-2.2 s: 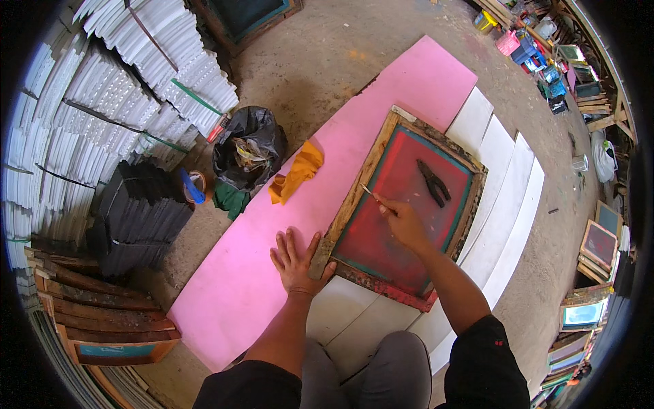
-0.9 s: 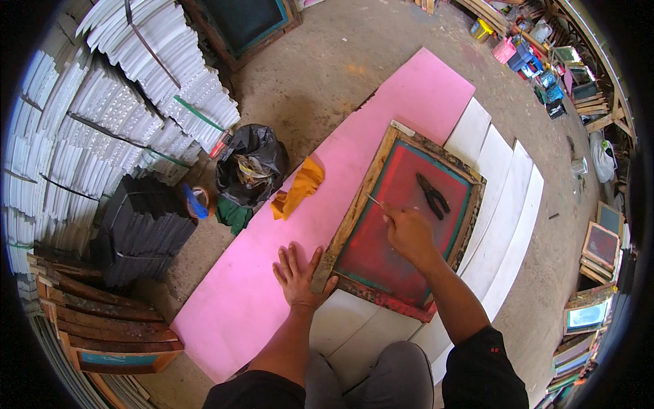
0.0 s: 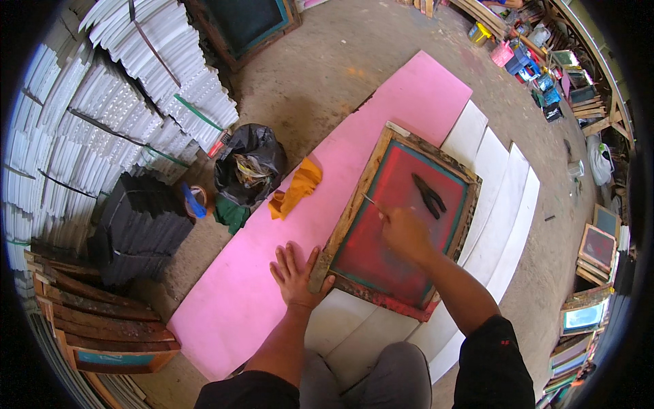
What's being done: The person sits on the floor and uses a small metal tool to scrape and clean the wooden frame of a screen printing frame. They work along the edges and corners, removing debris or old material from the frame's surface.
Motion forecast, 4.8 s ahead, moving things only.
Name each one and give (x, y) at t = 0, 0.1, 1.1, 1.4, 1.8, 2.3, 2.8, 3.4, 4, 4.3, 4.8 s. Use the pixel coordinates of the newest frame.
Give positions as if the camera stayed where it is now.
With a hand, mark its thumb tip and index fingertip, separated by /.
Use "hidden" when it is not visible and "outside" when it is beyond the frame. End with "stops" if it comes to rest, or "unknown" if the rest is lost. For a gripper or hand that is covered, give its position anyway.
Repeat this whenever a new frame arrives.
small metal screwdriver: (377, 206) (376, 204) (374, 205) (374, 205) (375, 204) (370, 209) (382, 234) (359, 261) stops
wooden screen printing frame with red mesh: (400, 220) (400, 220) (400, 220) (400, 220) (400, 220) (400, 220) (402, 223) (394, 238) (392, 233) stops
right hand: (386, 220)/(380, 208) (386, 218)/(380, 206) (384, 219)/(379, 206) (384, 219)/(377, 206) (383, 215)/(376, 203) (374, 213)/(369, 205) (384, 247)/(383, 232) (369, 278)/(364, 262) (370, 278)/(363, 260) (372, 280)/(363, 260) (369, 276)/(361, 256)

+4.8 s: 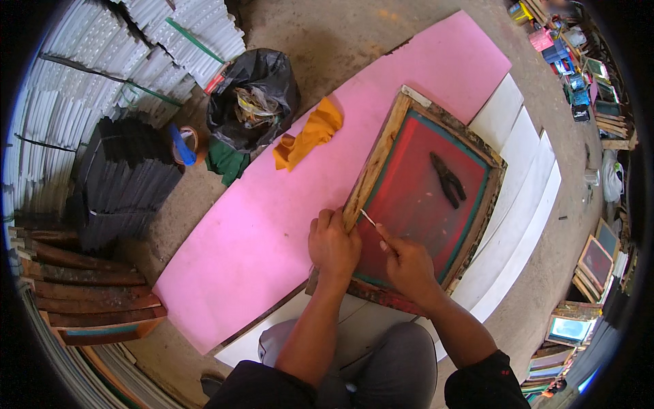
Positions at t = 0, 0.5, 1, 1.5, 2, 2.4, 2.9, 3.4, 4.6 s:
small metal screwdriver: (376, 226) (375, 227) (377, 230) (384, 214) (382, 214) (377, 214) stops
right hand: (384, 249)/(378, 225) (385, 250)/(380, 230) (386, 239)/(380, 224) (394, 237)/(388, 216) (394, 239)/(386, 216) (388, 248)/(381, 217) (391, 235)/(386, 219) (388, 230)/(385, 210) (394, 241)/(384, 211)

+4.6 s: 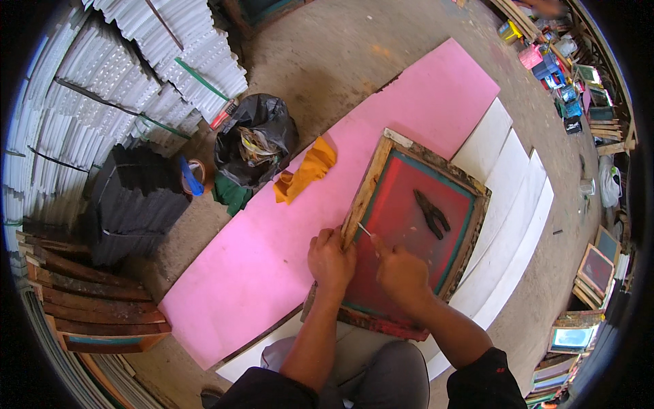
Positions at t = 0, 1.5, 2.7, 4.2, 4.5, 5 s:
small metal screwdriver: (371, 236) (374, 241) (371, 228) (368, 224) stops
right hand: (385, 265)/(376, 238) (380, 249)/(374, 240) (383, 246)/(376, 230) (379, 243)/(371, 226) (378, 243)/(373, 226) (376, 248)/(371, 229)

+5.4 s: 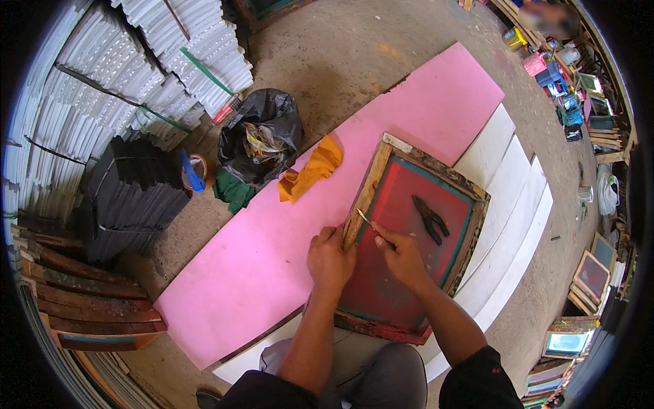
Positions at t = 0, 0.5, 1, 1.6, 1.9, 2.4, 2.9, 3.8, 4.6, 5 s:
small metal screwdriver: (372, 224) (371, 219) (374, 228) (372, 229) (376, 234) (377, 231) (376, 231) (377, 236) (376, 219) (377, 219)
right hand: (378, 241)/(373, 222) (379, 236)/(375, 218) (386, 247)/(378, 229) (386, 254)/(377, 229) (382, 244)/(376, 227) (388, 247)/(380, 230) (391, 254)/(383, 233) (384, 244)/(376, 234) (390, 240)/(383, 223) (384, 237)/(379, 221)

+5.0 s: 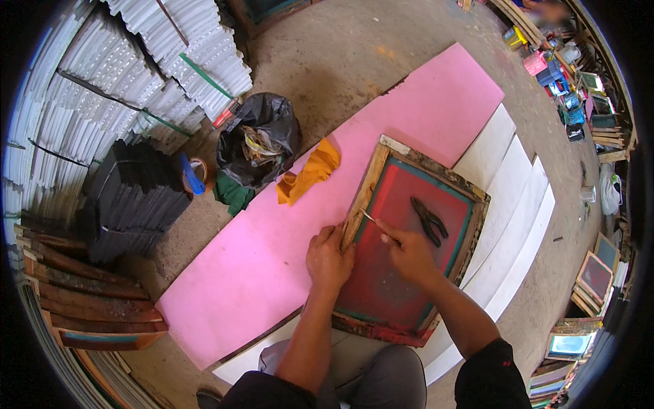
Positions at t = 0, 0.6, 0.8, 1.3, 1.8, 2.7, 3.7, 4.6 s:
right hand: (382, 239)/(376, 223) (383, 233)/(377, 216) (385, 229)/(376, 222) (389, 231)/(384, 214) (394, 230)/(387, 216) (387, 234)/(380, 213) (384, 236)/(379, 213) (386, 227)/(380, 210)

